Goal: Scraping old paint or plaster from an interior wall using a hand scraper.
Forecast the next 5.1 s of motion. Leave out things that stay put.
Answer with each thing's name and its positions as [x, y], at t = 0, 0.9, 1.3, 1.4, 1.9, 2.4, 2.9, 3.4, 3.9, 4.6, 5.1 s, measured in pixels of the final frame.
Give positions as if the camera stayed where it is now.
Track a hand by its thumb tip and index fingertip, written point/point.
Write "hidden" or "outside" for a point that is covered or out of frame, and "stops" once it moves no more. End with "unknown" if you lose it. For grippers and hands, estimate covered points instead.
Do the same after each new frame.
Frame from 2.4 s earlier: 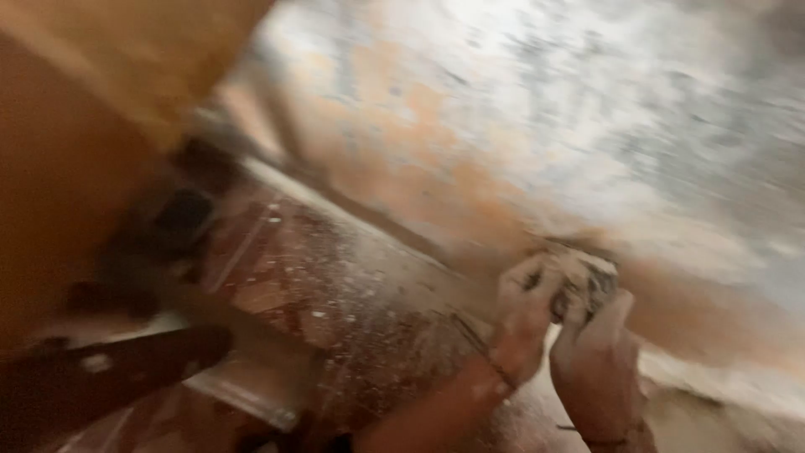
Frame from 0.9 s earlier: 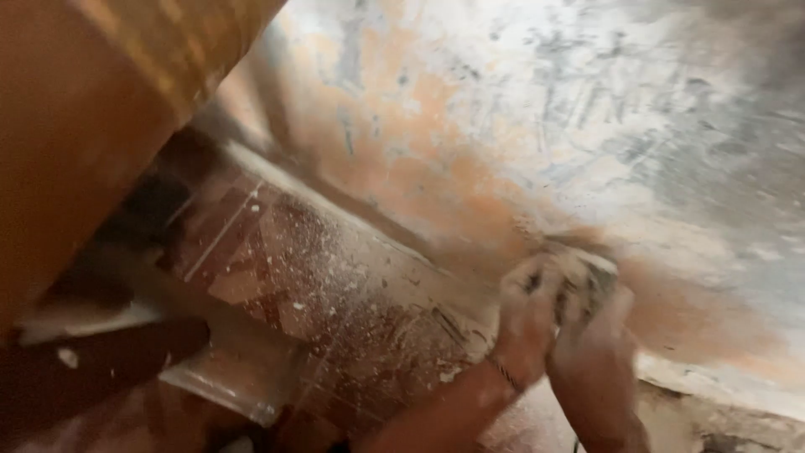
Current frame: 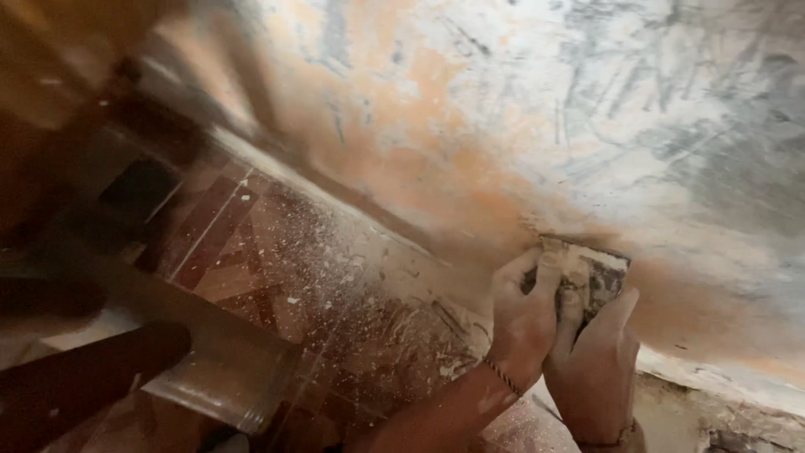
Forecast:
plaster-covered metal hand scraper: [584, 277] [579, 267] [578, 270] [570, 274] [570, 261] [608, 282] [586, 270] [587, 282] [540, 232] [544, 260] [570, 270]
left hand: [555, 250]/[577, 263] [545, 240]/[558, 261] [543, 248]/[540, 257] [546, 249]/[552, 263] [541, 238]/[557, 255] [560, 253]/[558, 260] [554, 242]/[562, 258] [568, 257]/[582, 270] [519, 225]/[537, 239] [527, 244]/[542, 256] [543, 246]/[558, 262]
right hand: [572, 296]/[600, 294] [562, 280]/[582, 277] [561, 288]/[575, 286] [558, 290]/[579, 286] [561, 280]/[585, 274] [579, 289]/[608, 281] [560, 270]/[599, 244] [566, 297]/[609, 286] [534, 247]/[550, 255] [546, 274]/[561, 271] [559, 285]/[577, 282]

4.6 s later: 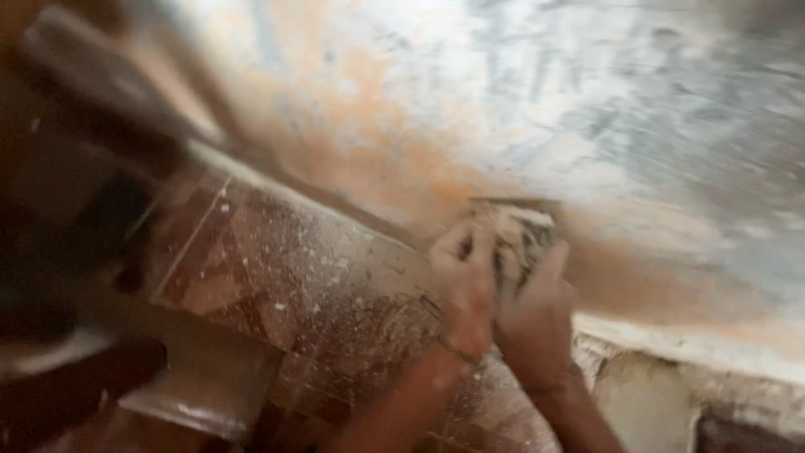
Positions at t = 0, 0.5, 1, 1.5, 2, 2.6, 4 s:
plaster-covered metal hand scraper: [514, 239] [541, 248] [510, 226] [520, 249] [574, 264] [538, 258] [448, 287]
left hand: [498, 224]/[514, 235] [514, 225]/[529, 241] [490, 211]/[510, 223] [493, 226]/[510, 239] [514, 238]/[507, 251] [578, 238]/[562, 246] [409, 270]/[395, 270]
right hand: [514, 252]/[532, 250] [529, 263]/[549, 260] [504, 237]/[513, 243] [516, 270]/[522, 267] [602, 308]/[593, 305] [556, 310]/[555, 307] [451, 312]/[459, 314]

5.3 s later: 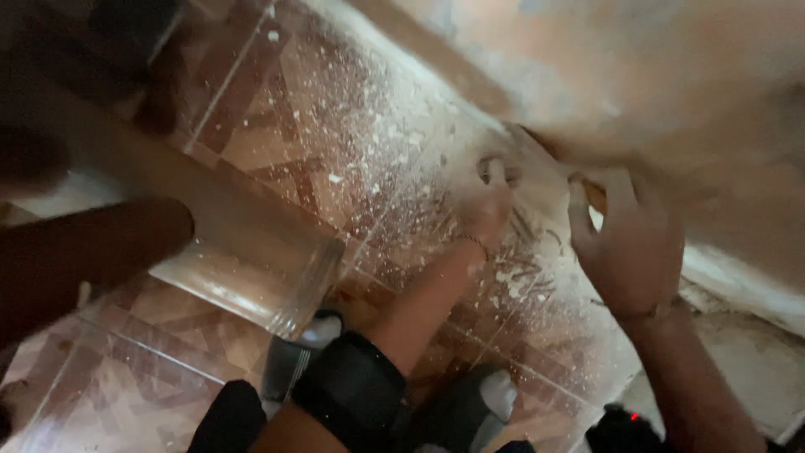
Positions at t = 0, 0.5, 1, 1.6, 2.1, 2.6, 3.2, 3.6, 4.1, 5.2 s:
plaster-covered metal hand scraper: [553, 164] [558, 166] [524, 144] [519, 141] [520, 138] [511, 154] [508, 169] [509, 172] [514, 169] [483, 137]
left hand: [500, 159]/[509, 169] [547, 202]/[554, 182] [523, 135]/[534, 138] [524, 137]/[530, 145] [522, 142]/[525, 154] [506, 185]/[504, 193] [499, 164]/[508, 167] [503, 156]/[511, 160] [504, 153]/[509, 144] [480, 136]/[481, 142]
right hand: [573, 188]/[590, 184] [559, 178]/[583, 175] [521, 158]/[545, 160] [515, 161]/[535, 163] [512, 170]/[535, 167] [498, 188]/[521, 195] [503, 200]/[516, 199] [511, 191]/[543, 197] [513, 193]/[525, 176] [494, 170]/[499, 137]

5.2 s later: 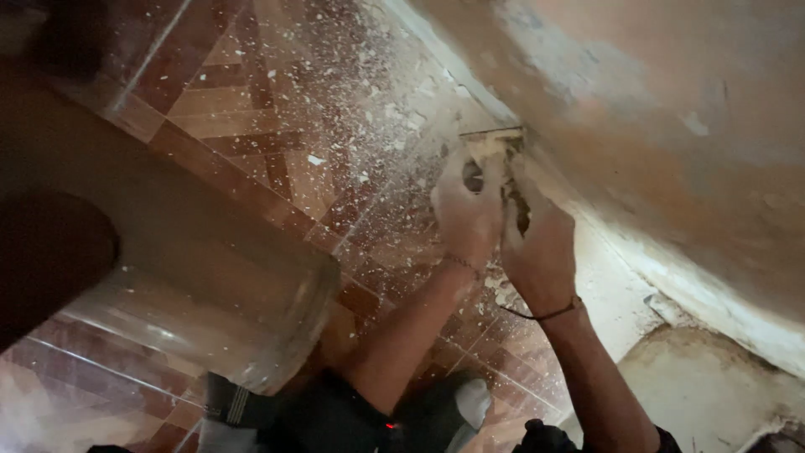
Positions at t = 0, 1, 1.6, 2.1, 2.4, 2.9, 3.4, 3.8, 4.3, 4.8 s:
plaster-covered metal hand scraper: [497, 157] [482, 160] [488, 157] [481, 144] [486, 152] [481, 142] [486, 152] [538, 148] [513, 151] [513, 160]
left hand: [493, 155]/[490, 161] [491, 154]/[494, 177] [495, 152]/[489, 187] [489, 140]/[491, 169] [492, 154]/[490, 172] [490, 136]/[495, 165] [489, 144]/[495, 169] [484, 150]/[496, 156] unknown
right hand: [506, 196]/[515, 160] [503, 199]/[499, 160] [502, 205]/[504, 162] [496, 193]/[497, 150] [498, 203]/[504, 152] [499, 191]/[498, 148] [504, 200]/[505, 159] [546, 176]/[557, 169] [504, 200]/[519, 224] [500, 209]/[510, 229]

